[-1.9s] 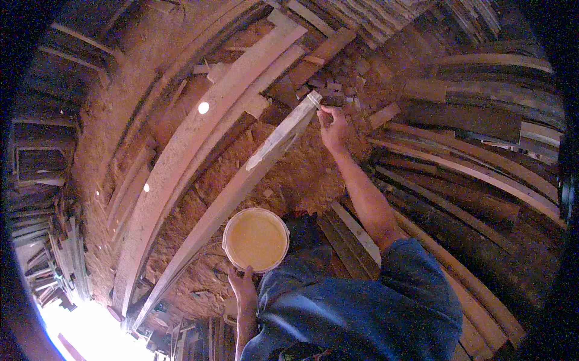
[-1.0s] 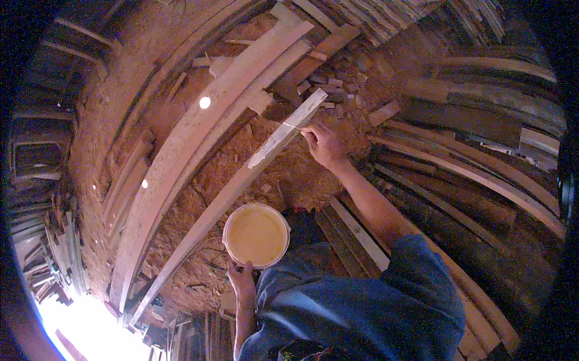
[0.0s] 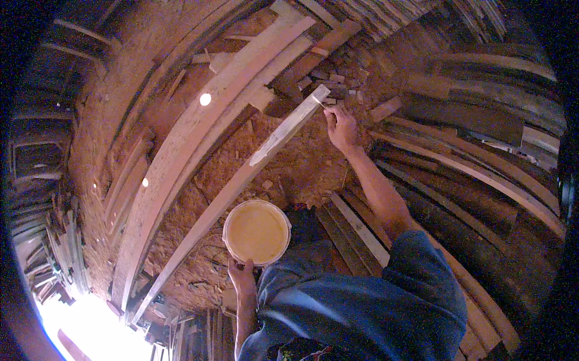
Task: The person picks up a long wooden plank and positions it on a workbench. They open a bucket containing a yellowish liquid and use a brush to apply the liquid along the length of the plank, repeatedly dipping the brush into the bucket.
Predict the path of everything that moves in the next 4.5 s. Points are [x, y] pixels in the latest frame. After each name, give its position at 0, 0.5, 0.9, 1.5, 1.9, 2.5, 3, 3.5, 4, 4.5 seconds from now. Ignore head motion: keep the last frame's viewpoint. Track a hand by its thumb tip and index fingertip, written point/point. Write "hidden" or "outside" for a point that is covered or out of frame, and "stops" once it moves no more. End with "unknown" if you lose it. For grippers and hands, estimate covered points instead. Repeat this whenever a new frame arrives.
red and white glue bucket: [257, 233] [258, 233] [258, 235] [253, 244] [236, 265] [218, 272] [227, 265] [235, 259] [238, 263] [239, 264]
small thin brush: [320, 102] [284, 143] [270, 155] [260, 232] [247, 249] [231, 272] [232, 265] [232, 244] [266, 143] [278, 138]
left hand: [252, 260]/[242, 252] [252, 260]/[241, 253] [253, 261]/[245, 259] [254, 266]/[248, 268] [242, 278]/[235, 278] [225, 287]/[221, 288] [232, 283]/[229, 285] [238, 280]/[233, 279] [239, 284]/[236, 287] [239, 285]/[236, 287]
right hand: [330, 109]/[332, 107] [299, 145]/[300, 144] [284, 158]/[286, 155] [264, 233]/[263, 229] [261, 251]/[263, 247] [236, 271]/[236, 264] [239, 266]/[239, 258] [244, 243]/[243, 239] [271, 153]/[274, 156] [280, 145]/[283, 143]

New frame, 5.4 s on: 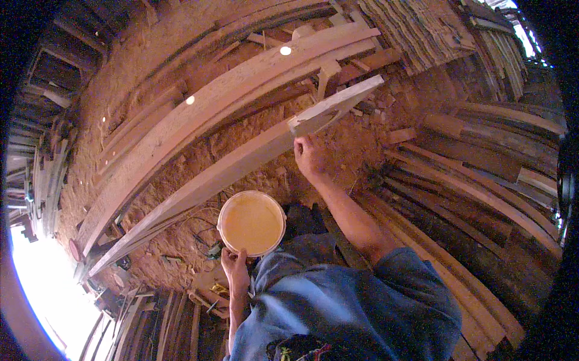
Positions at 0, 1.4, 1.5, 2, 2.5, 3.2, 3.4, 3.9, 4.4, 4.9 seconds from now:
red and white glue bucket: [252, 223] [249, 223] [251, 222] [254, 220] [252, 221] [250, 221] [243, 225] [226, 230] [230, 230] [232, 231]
small thin brush: [295, 132] [330, 111] [351, 99] [314, 115] [313, 124] [315, 114] [280, 135] [284, 132] [274, 140] [233, 188]
left hand: [244, 248]/[239, 249] [240, 249]/[236, 249] [242, 248]/[238, 248] [244, 245]/[240, 244] [242, 247]/[237, 244] [242, 247]/[237, 248] [237, 249]/[231, 250] [223, 254]/[218, 255] [225, 254]/[221, 256] [228, 255]/[224, 256]
right hand: [298, 141]/[301, 140] [333, 118]/[334, 117] [349, 107]/[351, 106] [321, 125]/[323, 123] [327, 130]/[329, 129] [319, 123]/[322, 121] [288, 143]/[291, 141] [286, 144]/[289, 143] [281, 149]/[283, 148] [247, 193]/[248, 193]

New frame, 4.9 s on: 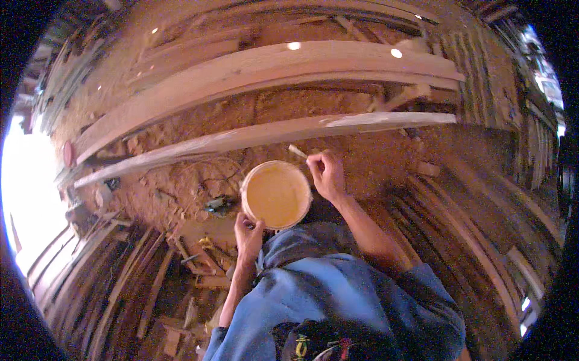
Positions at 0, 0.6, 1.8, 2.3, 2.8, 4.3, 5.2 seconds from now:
red and white glue bucket: [276, 195] [255, 206] [218, 195] [220, 197] [222, 199] [201, 205] [202, 206]
small thin brush: [299, 153] hidden [231, 195] [252, 167] [336, 118] [329, 124] [308, 127]
left hand: [261, 219]/[255, 219] [257, 226]/[245, 220] [214, 218]/[207, 214] [212, 222]/[207, 220] [210, 224]/[206, 222] [188, 227]/[184, 222] [188, 226]/[182, 219]
right hand: [311, 163]/[313, 163] [276, 204]/[276, 200] [239, 199]/[242, 194] [261, 173]/[259, 179] [334, 129]/[333, 128] [331, 133]/[334, 131] [311, 139]/[314, 139]

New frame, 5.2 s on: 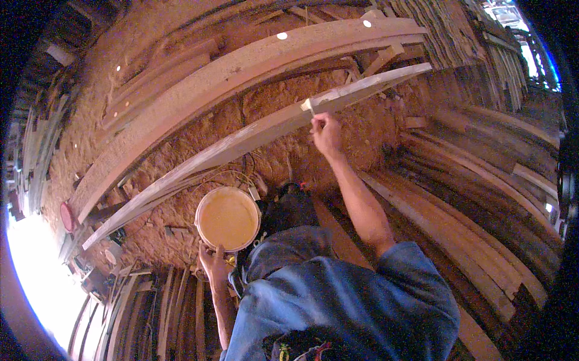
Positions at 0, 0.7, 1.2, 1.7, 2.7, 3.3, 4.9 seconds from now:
red and white glue bucket: [228, 219] [229, 222] [229, 223] [228, 223] [229, 223] [246, 217] [266, 208]
small thin brush: [310, 108] [304, 110] [255, 134] [225, 159] [353, 95] [374, 89] [348, 105]
left hand: [221, 245]/[212, 240] [221, 249]/[215, 246] [223, 248]/[218, 248] [221, 248]/[216, 246] [219, 247]/[212, 241] [235, 243]/[227, 235] [257, 238]/[239, 230]
right hand: [317, 119]/[319, 118] [306, 120]/[309, 119] [267, 143]/[271, 141] [232, 166]/[236, 165] [348, 109]/[350, 107] [367, 101]/[369, 99] [354, 117]/[357, 115]

